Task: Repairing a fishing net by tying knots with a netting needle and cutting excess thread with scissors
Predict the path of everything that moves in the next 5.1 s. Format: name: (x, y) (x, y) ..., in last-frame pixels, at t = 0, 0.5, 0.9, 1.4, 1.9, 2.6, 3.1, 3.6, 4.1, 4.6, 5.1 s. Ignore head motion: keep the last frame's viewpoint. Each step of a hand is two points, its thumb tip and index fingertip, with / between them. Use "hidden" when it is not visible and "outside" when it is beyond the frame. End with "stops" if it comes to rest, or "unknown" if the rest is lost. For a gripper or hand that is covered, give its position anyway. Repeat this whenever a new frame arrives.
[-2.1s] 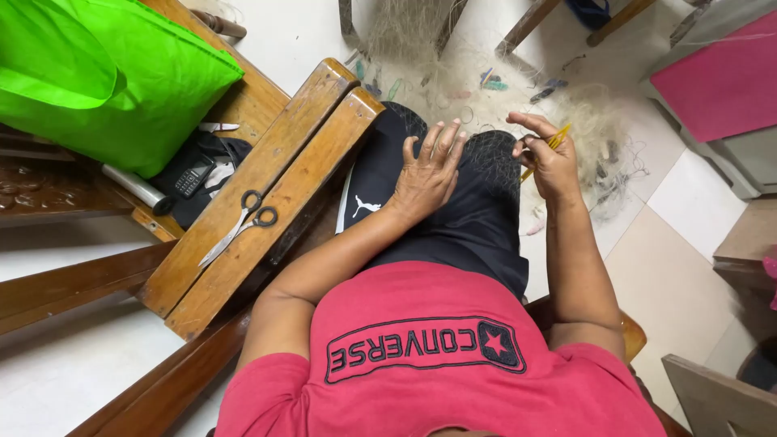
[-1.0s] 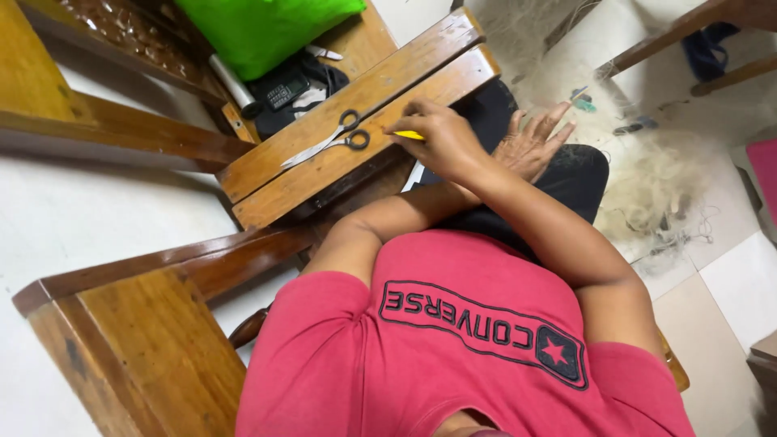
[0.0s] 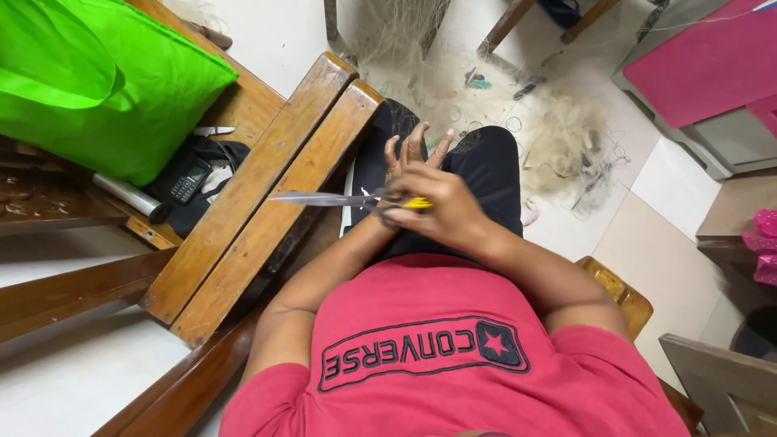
black-handled scissors: (352, 200) (490, 148) (489, 118) (478, 85) (456, 62) (442, 65) (442, 63) (446, 64) (470, 85) (505, 70) (499, 72)
yellow netting needle: (416, 203) (546, 167) (539, 152) (515, 68) (467, 49) (451, 50) (453, 49) (455, 51) (494, 67) (554, 73) (538, 89)
translucent fishing net: (410, 67) (400, 61) (402, 62) (399, 58) (404, 57) (403, 61) (403, 63) (404, 65) (407, 55) (409, 39) (416, 33)
left hand: (436, 162)/(454, 137) (432, 158)/(446, 132) (426, 155)/(440, 136) (414, 148)/(430, 126) (413, 145)/(428, 122) (415, 145)/(430, 123) (416, 145)/(429, 124) (415, 145)/(429, 125) (415, 147)/(430, 123) (421, 150)/(436, 124) (431, 153)/(449, 129)
right hand: (384, 215)/(388, 196) (511, 184)/(523, 171) (514, 145)/(517, 161) (489, 97)/(525, 100) (454, 80)/(491, 74) (441, 76)/(462, 85) (440, 78)/(472, 78) (443, 82)/(475, 80) (475, 95)/(484, 107) (529, 94)/(536, 110) (512, 99)/(514, 112)

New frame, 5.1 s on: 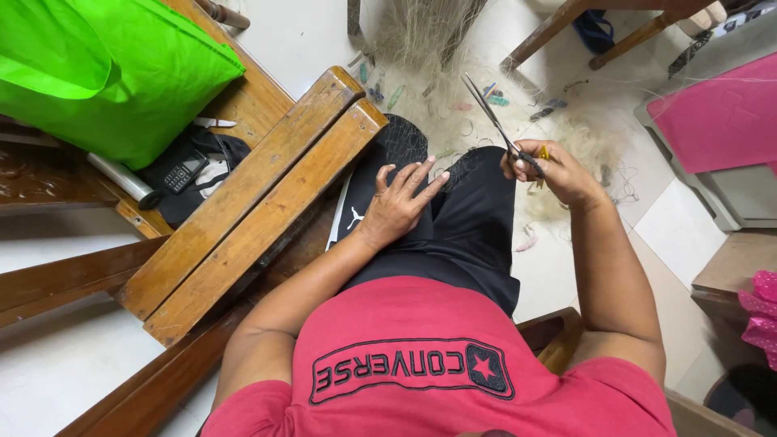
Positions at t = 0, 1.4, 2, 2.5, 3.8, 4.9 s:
black-handled scissors: (504, 136) (480, 138) (479, 139) (478, 138) (461, 145) (460, 145)
yellow netting needle: (543, 158) (522, 170) (518, 167) (517, 166) (477, 201) (479, 198)
right hand: (513, 163)/(515, 174) (488, 159)/(486, 186) (484, 158)/(485, 184) (480, 159)/(484, 182) (470, 162)/(457, 189) (468, 160)/(461, 186)

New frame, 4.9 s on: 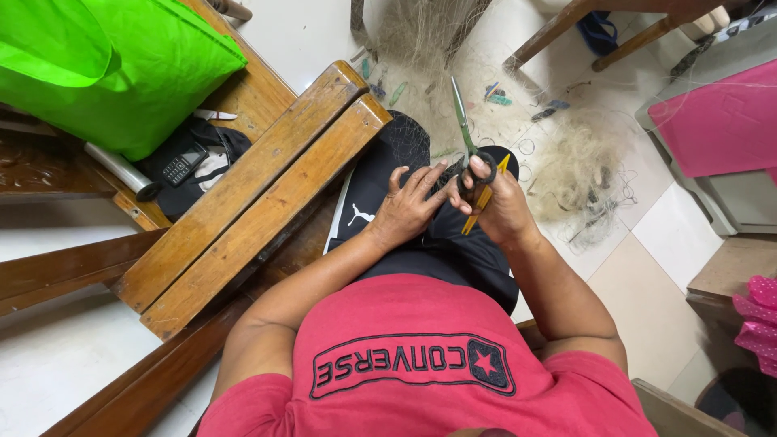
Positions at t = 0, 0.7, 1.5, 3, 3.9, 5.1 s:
black-handled scissors: (467, 141) (462, 156) (456, 148) (452, 164) (494, 191) (286, 205)
yellow netting needle: (484, 195) (475, 215) (469, 202) (466, 217) (516, 243) (338, 226)
translucent fishing net: (425, 70) (425, 74) (425, 67) (420, 84) (420, 93) (430, 91)
left hand: (441, 196)/(453, 183) (444, 200)/(456, 185) (446, 201)/(445, 200) (449, 204)/(448, 195) (431, 191)/(456, 175) (432, 205)/(451, 183)
right hand: (475, 157)/(467, 183) (471, 180)/(457, 203) (456, 163)/(449, 189) (456, 183)/(447, 206) (503, 221)/(496, 239) (334, 230)/(342, 208)

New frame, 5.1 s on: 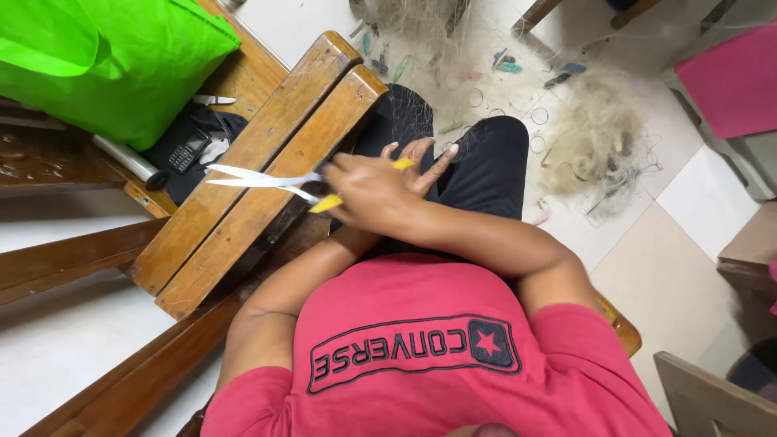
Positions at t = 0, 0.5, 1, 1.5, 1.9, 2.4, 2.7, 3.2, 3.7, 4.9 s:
black-handled scissors: (277, 182) (249, 177) (253, 172) stops
yellow netting needle: (330, 202) (335, 168) (492, 136) (519, 155) (529, 171) (530, 182) (531, 187) (535, 193) (541, 192) (546, 173)
translucent fishing net: (422, 58) (417, 58) (405, 48) (410, 59) (410, 61) (420, 63) (421, 60) (423, 48) (422, 40) (427, 49)
left hand: (432, 179)/(449, 154) (432, 178)/(456, 161) (437, 188)/(456, 170) (429, 179)/(448, 159) (434, 169)/(450, 144) (431, 144)/(441, 137) (453, 108)/(456, 94) (469, 87)/(479, 53) (454, 91)/(462, 54) (468, 98)/(467, 86)
right hand: (327, 205)/(333, 183) (284, 177)/(286, 179) (471, 105)/(458, 102) (512, 121)/(508, 122) (519, 136)/(517, 139) (516, 147)/(513, 149) (516, 157)/(515, 161) (518, 162)/(516, 167) (524, 161)/(523, 165) (523, 136)/(521, 138)

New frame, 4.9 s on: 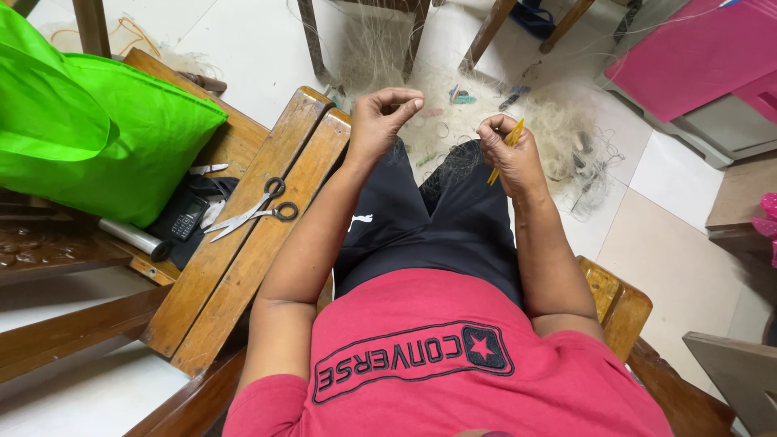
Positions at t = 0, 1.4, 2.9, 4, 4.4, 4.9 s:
yellow netting needle: (506, 149) (499, 88) (541, 107) (444, 143) (434, 132) (401, 110)
translucent fishing net: (382, 70) (354, 77) (362, 97) (361, 103) (356, 93) (350, 79)
left hand: (425, 102)/(422, 92) (351, 126)/(351, 102) (381, 144)/(381, 138) (385, 142)/(386, 137) (376, 138)/(376, 134) (356, 133)/(359, 124)
right hand: (479, 123)/(478, 127) (479, 77)/(472, 74) (564, 59)/(530, 66) (395, 154)/(397, 136) (387, 135)/(389, 130) (374, 99)/(375, 104)

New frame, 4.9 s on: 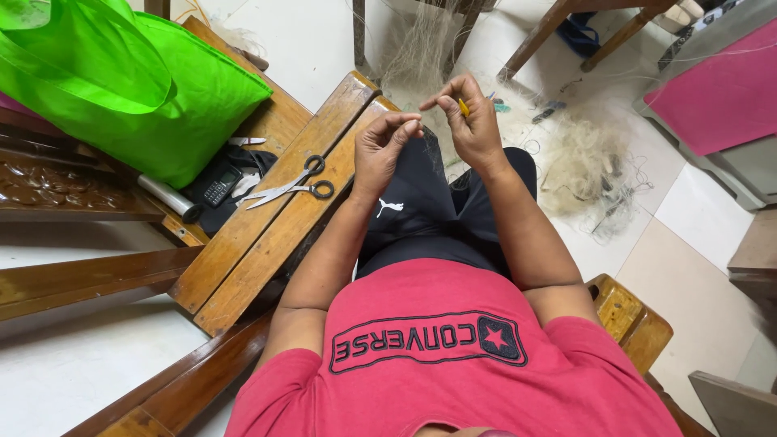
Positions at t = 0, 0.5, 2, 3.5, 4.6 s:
yellow netting needle: (464, 108) (484, 112) (479, 112) (456, 92) (412, 2)
translucent fishing net: (419, 70) (420, 68) (419, 66) (412, 60) (401, 71)
left hand: (415, 125)/(419, 117) (445, 104)/(449, 94) (432, 99)/(442, 88) (412, 87)/(416, 87) (409, 86)/(415, 87)
right hand: (439, 93)/(438, 99) (451, 98)/(459, 107) (455, 95)/(459, 100) (425, 92)/(433, 68) (422, 47)/(421, 53)

